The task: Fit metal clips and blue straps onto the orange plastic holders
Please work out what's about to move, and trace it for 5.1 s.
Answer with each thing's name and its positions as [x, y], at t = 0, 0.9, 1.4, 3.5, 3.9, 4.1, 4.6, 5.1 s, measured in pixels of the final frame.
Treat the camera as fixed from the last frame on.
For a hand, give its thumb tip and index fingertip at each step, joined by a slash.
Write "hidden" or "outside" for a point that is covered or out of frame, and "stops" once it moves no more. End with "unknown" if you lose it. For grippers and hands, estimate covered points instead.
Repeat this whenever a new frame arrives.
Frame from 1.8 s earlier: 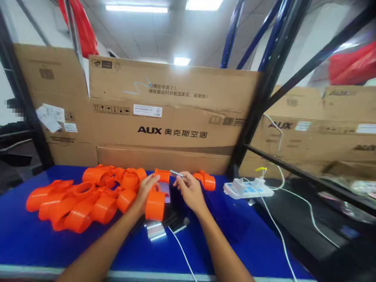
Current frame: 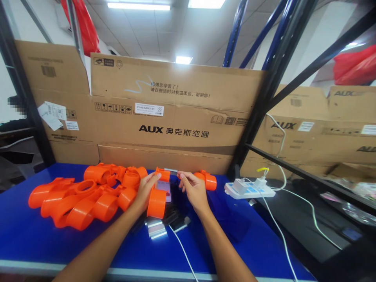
orange plastic holder: [158, 196] [163, 199] [150, 188] hidden [156, 195] [163, 200] [165, 204] [166, 204]
silver metal clip: [171, 170] [168, 172] [154, 165] hidden [160, 167] [166, 171] [168, 173] [168, 173]
black clip: hidden hidden hidden [169, 202] [178, 181] [179, 179] [172, 177] [170, 177]
left hand: [162, 173]/[162, 177] [166, 178]/[168, 177] [150, 166]/[151, 181] unknown
right hand: [180, 174]/[177, 173] [177, 177]/[173, 173] [163, 202]/[164, 201] [162, 208]/[159, 204] [172, 181]/[171, 177] [178, 178]/[174, 174] stops

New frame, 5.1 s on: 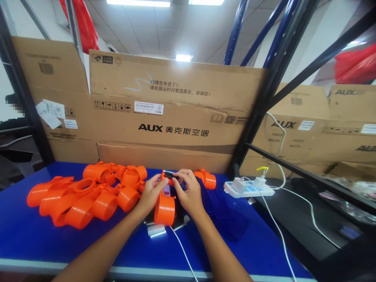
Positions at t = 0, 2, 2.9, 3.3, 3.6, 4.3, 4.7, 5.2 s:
orange plastic holder: [165, 203] [154, 194] [160, 199] [163, 201] [167, 204] [165, 205] [165, 206] [163, 208]
silver metal clip: [168, 172] [161, 166] [162, 169] [162, 170] [163, 171] [163, 172] stops
black clip: [169, 175] [161, 170] [162, 172] [162, 174] [163, 175] [163, 176] stops
blue strap: hidden [176, 187] [181, 178] [175, 176] [175, 178] [175, 181] stops
left hand: [169, 178]/[169, 177] [156, 170]/[154, 183] unknown
right hand: [175, 179]/[173, 175] [176, 194]/[177, 192] [177, 177]/[177, 171] [176, 178]/[175, 168] [179, 178]/[177, 172] [177, 184]/[176, 184] [176, 183]/[177, 187] [172, 184]/[177, 189]

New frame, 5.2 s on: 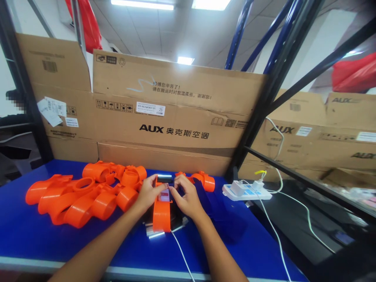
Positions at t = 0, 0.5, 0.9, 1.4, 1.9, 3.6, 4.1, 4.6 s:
orange plastic holder: [162, 209] [163, 209] [163, 210] [163, 213] [164, 211] [154, 194] stops
blue strap: [173, 184] [173, 185] [173, 186] [170, 181] [169, 181] [149, 169] stops
left hand: [170, 184]/[166, 181] [170, 183]/[166, 181] [171, 185]/[167, 181] [172, 186]/[171, 173] [172, 185]/[171, 172] [147, 165]/[159, 167] stops
right hand: [172, 185]/[176, 191] [171, 185]/[176, 190] [171, 187]/[176, 191] [177, 178]/[173, 171] [175, 179]/[174, 176] [164, 193]/[165, 195] [155, 213]/[154, 204] [162, 198]/[163, 198]

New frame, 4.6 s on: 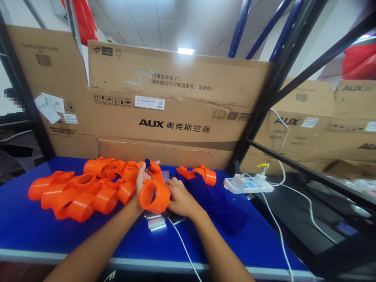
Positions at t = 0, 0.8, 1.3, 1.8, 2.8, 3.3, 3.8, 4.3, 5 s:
orange plastic holder: [154, 191] [159, 195] [160, 197] [161, 199] [166, 192] [171, 190] [172, 189] [171, 185] [166, 171]
blue strap: [147, 164] [154, 166] [155, 167] [159, 168] [157, 166] [157, 169] [160, 171] [161, 172] hidden
blue strap: hidden hidden [195, 186] [186, 184] [181, 181] [175, 174] [174, 174] [175, 174] [174, 180]
left hand: [147, 162]/[158, 160] [152, 164]/[163, 162] [154, 164]/[164, 162] [157, 166]/[166, 164] [156, 165]/[165, 165] [160, 169]/[160, 165] [163, 172]/[160, 163] [163, 172]/[159, 159] [165, 173]/[157, 162]
right hand: [163, 192]/[164, 192] [195, 177]/[197, 169] [204, 177]/[199, 169] [195, 169]/[191, 166] [185, 171]/[177, 167] [179, 174]/[178, 168] [175, 175]/[175, 169] [173, 177]/[174, 167] [167, 184]/[171, 168]

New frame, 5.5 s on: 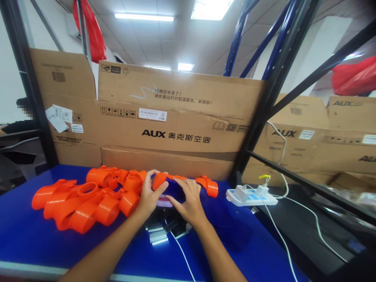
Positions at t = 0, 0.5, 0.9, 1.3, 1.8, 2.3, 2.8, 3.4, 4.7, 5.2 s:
orange plastic holder: [166, 181] [164, 180] [179, 186] [174, 188] [168, 163] [161, 170] [155, 172] [151, 171] [142, 174] [142, 174]
blue strap: hidden hidden [185, 167] [181, 168] [179, 159] [169, 171] [164, 176] [161, 174] [158, 174] hidden
blue strap: [175, 190] [175, 190] [189, 175] [183, 179] [169, 167] hidden hidden hidden hidden hidden
left hand: [166, 182]/[158, 173] [166, 182]/[160, 170] [180, 200]/[175, 176] [175, 192]/[172, 177] [163, 164]/[161, 156] [158, 170]/[160, 165] [148, 167]/[150, 168] [146, 169]/[148, 164] [136, 176]/[139, 160] [167, 185]/[171, 161]
right hand: [168, 195]/[172, 178] [169, 193]/[175, 175] [191, 180]/[183, 178] [189, 179]/[178, 187] [196, 177]/[183, 178] [195, 178]/[181, 178] [195, 179]/[180, 179] [193, 179]/[179, 181] [190, 179]/[177, 182] [188, 179]/[177, 174]

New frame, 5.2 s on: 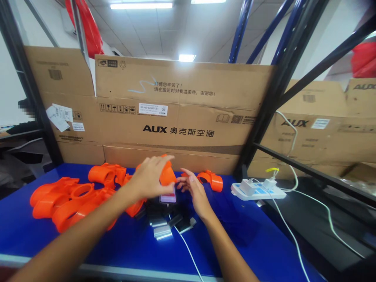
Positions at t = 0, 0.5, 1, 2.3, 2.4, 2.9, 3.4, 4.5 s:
orange plastic holder: [166, 174] [180, 180] [168, 182] [163, 184] [163, 184] [156, 179] [163, 193] [163, 201]
silver metal clip: hidden hidden hidden [155, 224] [156, 224] [168, 200] [180, 176] [183, 175]
left hand: [170, 181]/[173, 157] [180, 190]/[174, 162] [166, 171]/[168, 170] [163, 172]/[165, 172] [163, 172]/[165, 172] [153, 167]/[158, 167] [164, 174]/[163, 171] [166, 175]/[166, 176]
right hand: [191, 175]/[180, 170] [182, 180]/[180, 169] [175, 187]/[173, 172] [161, 225]/[161, 220] [162, 224]/[162, 220] [173, 197]/[172, 198] [183, 179]/[182, 175] [186, 176]/[185, 177]

